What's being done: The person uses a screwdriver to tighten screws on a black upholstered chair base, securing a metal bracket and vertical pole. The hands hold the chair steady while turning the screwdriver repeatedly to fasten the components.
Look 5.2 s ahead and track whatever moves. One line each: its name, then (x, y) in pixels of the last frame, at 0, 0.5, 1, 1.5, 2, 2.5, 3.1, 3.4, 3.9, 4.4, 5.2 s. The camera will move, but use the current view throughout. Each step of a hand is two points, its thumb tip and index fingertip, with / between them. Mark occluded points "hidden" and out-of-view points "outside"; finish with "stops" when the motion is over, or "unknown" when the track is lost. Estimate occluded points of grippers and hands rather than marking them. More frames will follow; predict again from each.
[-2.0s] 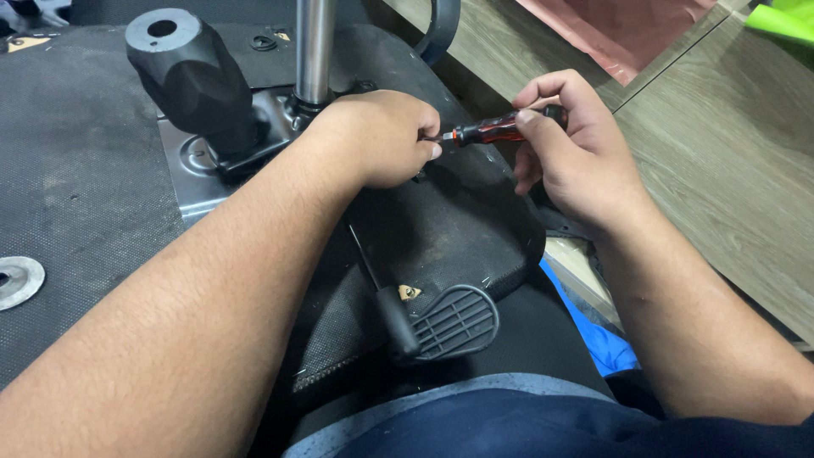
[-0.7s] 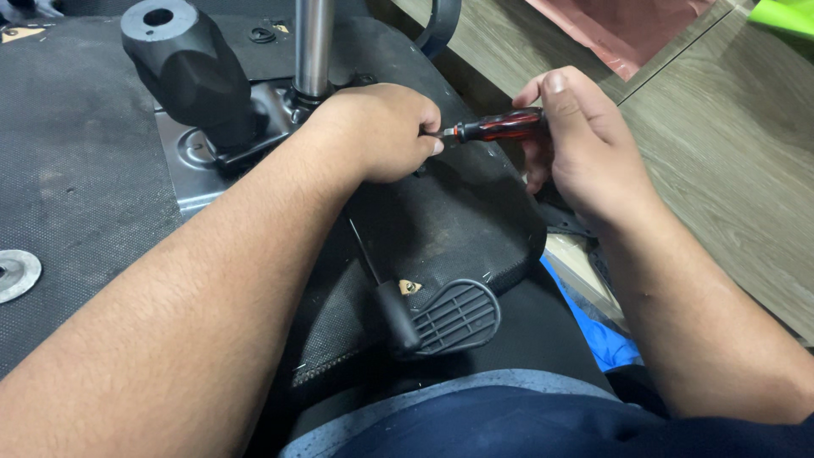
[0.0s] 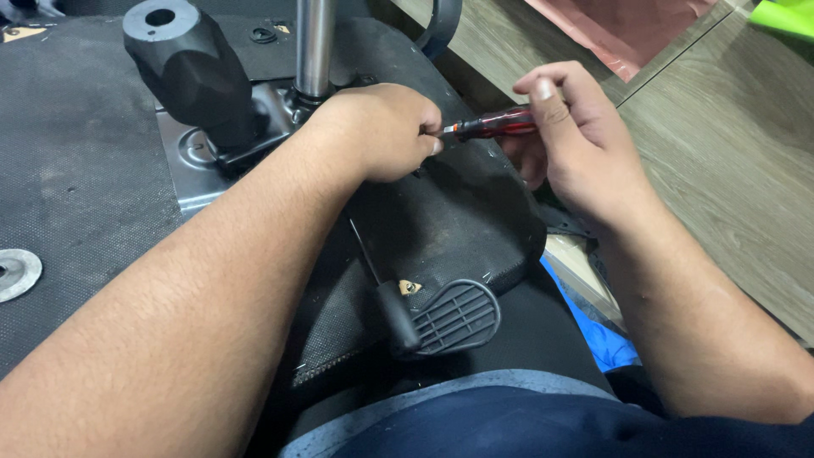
right hand: (538, 94)/(521, 95) (524, 117)/(525, 87) (525, 114)/(522, 101) (513, 112)/(517, 120) (546, 88)/(521, 101) (527, 130)/(533, 80) (522, 116)/(515, 80) (524, 140)/(517, 86) (528, 98)/(512, 111) (524, 121)/(523, 95) (530, 102)/(519, 97)

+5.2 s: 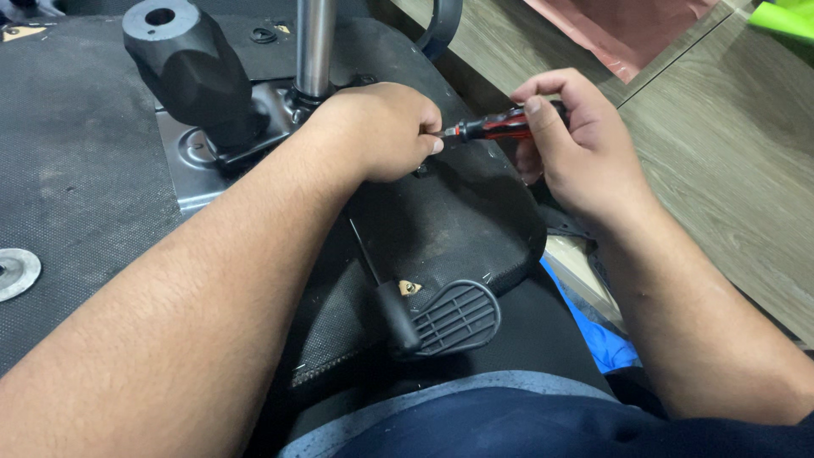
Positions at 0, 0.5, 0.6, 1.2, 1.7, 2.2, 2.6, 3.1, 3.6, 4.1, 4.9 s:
right hand: (530, 103)/(520, 98) (550, 87)/(517, 107) (548, 82)/(515, 108) (532, 97)/(520, 104) (526, 132)/(522, 95) (524, 106)/(514, 106) (519, 138)/(520, 99) (541, 95)/(515, 113) (518, 133)/(521, 95) (522, 116)/(517, 96) (531, 141)/(516, 102)

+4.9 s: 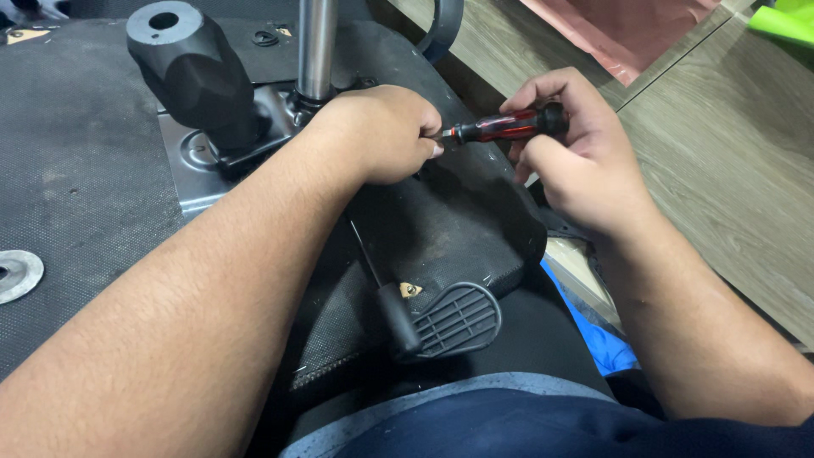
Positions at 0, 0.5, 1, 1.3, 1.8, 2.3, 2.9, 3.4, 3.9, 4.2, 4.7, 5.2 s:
right hand: (532, 143)/(517, 105) (520, 116)/(511, 119) (521, 145)/(516, 97) (530, 98)/(511, 119) (515, 145)/(522, 98) (539, 95)/(508, 113) (523, 134)/(522, 99) (539, 93)/(513, 112) (527, 124)/(525, 101) (523, 101)/(509, 112) (552, 88)/(510, 107) (543, 132)/(523, 99)

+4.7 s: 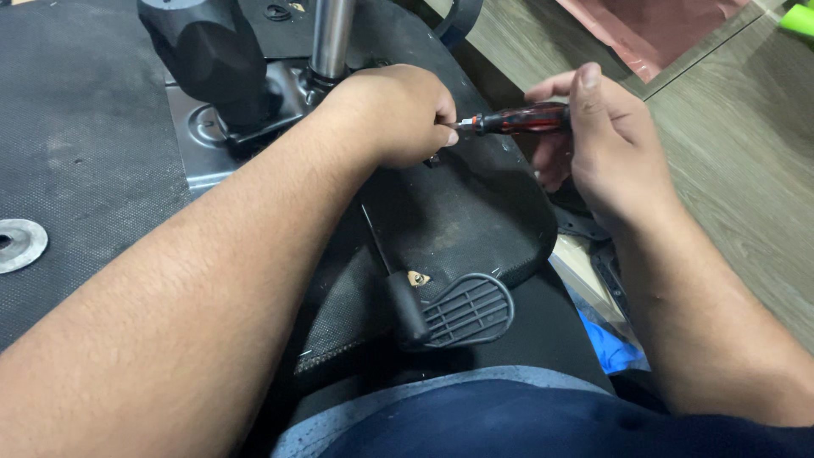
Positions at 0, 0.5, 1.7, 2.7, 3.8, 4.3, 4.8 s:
right hand: (580, 77)/(535, 95) (567, 122)/(549, 87) (546, 98)/(549, 81) (553, 68)/(544, 82) (558, 107)/(557, 72) (556, 115)/(571, 74) (551, 85)/(554, 89)

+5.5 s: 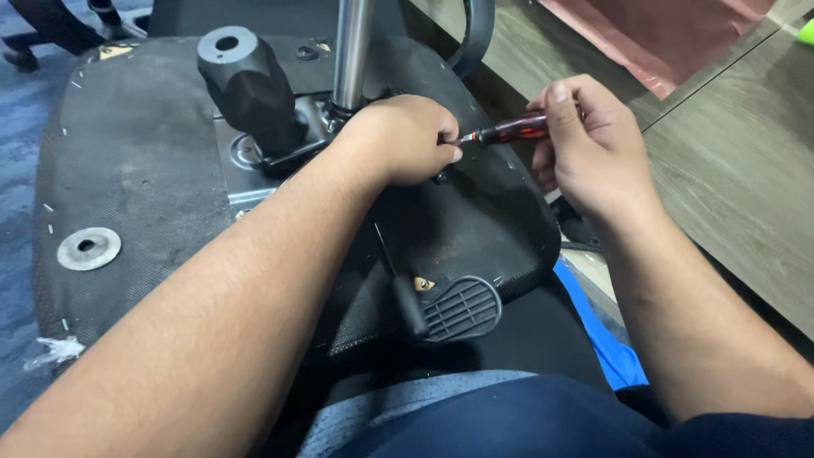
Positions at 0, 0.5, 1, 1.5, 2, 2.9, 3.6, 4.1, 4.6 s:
red and black screwdriver: (506, 131) (508, 126) (505, 133) (500, 138) (496, 137) (492, 139) (495, 143) (503, 144) (521, 95)
left hand: (456, 157)/(445, 153) (472, 152)/(458, 146) (396, 73)/(325, 22) (290, 90)/(155, 33) (312, 110)/(212, 39) (173, 207)/(25, 156) (154, 201)/(122, 210) (166, 203)/(60, 222) (311, 97)/(276, 61)
right hand: (551, 90)/(535, 110) (545, 92)/(539, 102) (541, 99)/(543, 107) (537, 114)/(549, 118) (527, 131)/(532, 137) (521, 147)/(514, 145) (521, 154)/(518, 153) (528, 155)/(527, 153) (572, 98)/(563, 95)

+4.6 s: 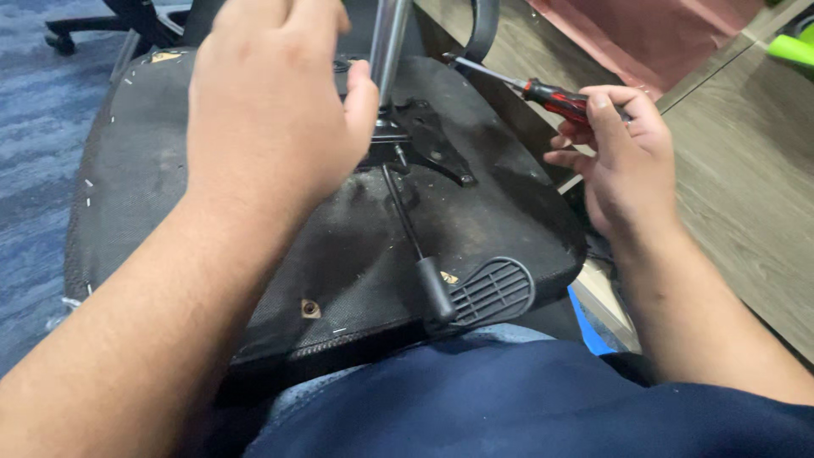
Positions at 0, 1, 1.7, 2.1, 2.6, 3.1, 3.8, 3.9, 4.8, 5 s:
red and black screwdriver: (547, 97) (541, 139) (529, 139) (531, 139) (531, 141) (530, 141) stops
left hand: (359, 77)/(332, 39) (472, 159)/(476, 158) (473, 153)/(475, 148) (471, 153)/(477, 144) (470, 152)/(476, 144) stops
right hand: (598, 101)/(588, 98) (600, 112)/(589, 120) (588, 120)/(576, 119) (576, 120)/(575, 120) (569, 117)/(565, 122) (566, 116)/(564, 117) (570, 141)/(571, 120) (570, 122)/(559, 124) (563, 128)/(566, 116) (565, 137)/(564, 117)

